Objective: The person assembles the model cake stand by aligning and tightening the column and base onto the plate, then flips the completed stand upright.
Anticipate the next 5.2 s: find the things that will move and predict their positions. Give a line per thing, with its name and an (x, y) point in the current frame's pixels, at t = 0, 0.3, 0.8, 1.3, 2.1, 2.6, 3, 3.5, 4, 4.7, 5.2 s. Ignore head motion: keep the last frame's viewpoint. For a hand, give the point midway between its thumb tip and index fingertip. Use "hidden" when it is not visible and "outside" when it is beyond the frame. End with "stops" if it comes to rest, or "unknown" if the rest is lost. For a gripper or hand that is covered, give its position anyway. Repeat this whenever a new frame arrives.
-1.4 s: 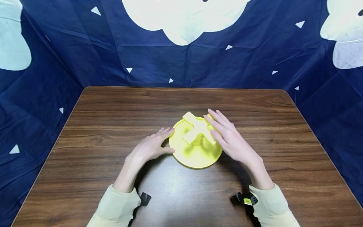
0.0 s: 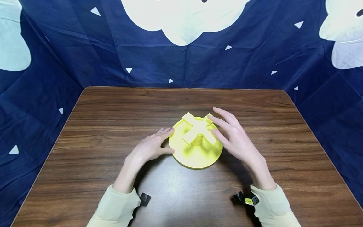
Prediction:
right hand: (205, 125) (203, 125) (204, 128) (203, 133) (201, 128) (203, 130) (199, 132) (188, 134) (190, 133) (205, 124) (213, 118)

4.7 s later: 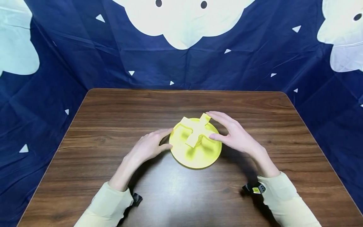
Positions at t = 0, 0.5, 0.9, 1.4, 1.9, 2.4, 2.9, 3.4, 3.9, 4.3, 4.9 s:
yellow cross-shaped stand base: (199, 129) (199, 129) (199, 129) (199, 129) (199, 129) (198, 130) (198, 130) (199, 124) (198, 121) (200, 118) (200, 123)
round yellow cake stand plate: (196, 144) (196, 144) (196, 144) (196, 144) (196, 144) (195, 144) (195, 144) (196, 139) (196, 135) (196, 129) (196, 118)
left hand: (168, 137) (167, 133) (166, 130) (166, 137) (167, 140) (164, 141) (163, 142) (163, 138) (162, 134) (163, 127) (165, 117)
right hand: (204, 125) (212, 119) (213, 122) (211, 129) (211, 135) (212, 134) (211, 135) (213, 129) (215, 124) (216, 119) (216, 111)

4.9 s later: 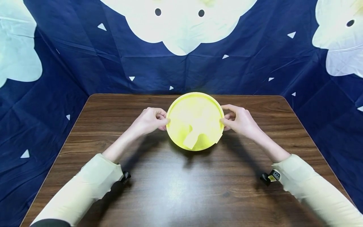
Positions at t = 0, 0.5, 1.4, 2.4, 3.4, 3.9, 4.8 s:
yellow cross-shaped stand base: (199, 126) (198, 135) (197, 138) (194, 136) (193, 141) (194, 147) hidden
round yellow cake stand plate: (195, 122) (196, 115) (197, 107) (197, 113) (196, 120) (197, 123) (195, 124)
left hand: (164, 121) (165, 116) (166, 111) (165, 111) (164, 120) (166, 122) (166, 123)
right hand: (215, 114) (216, 113) (219, 110) (218, 113) (217, 121) (217, 124) (216, 124)

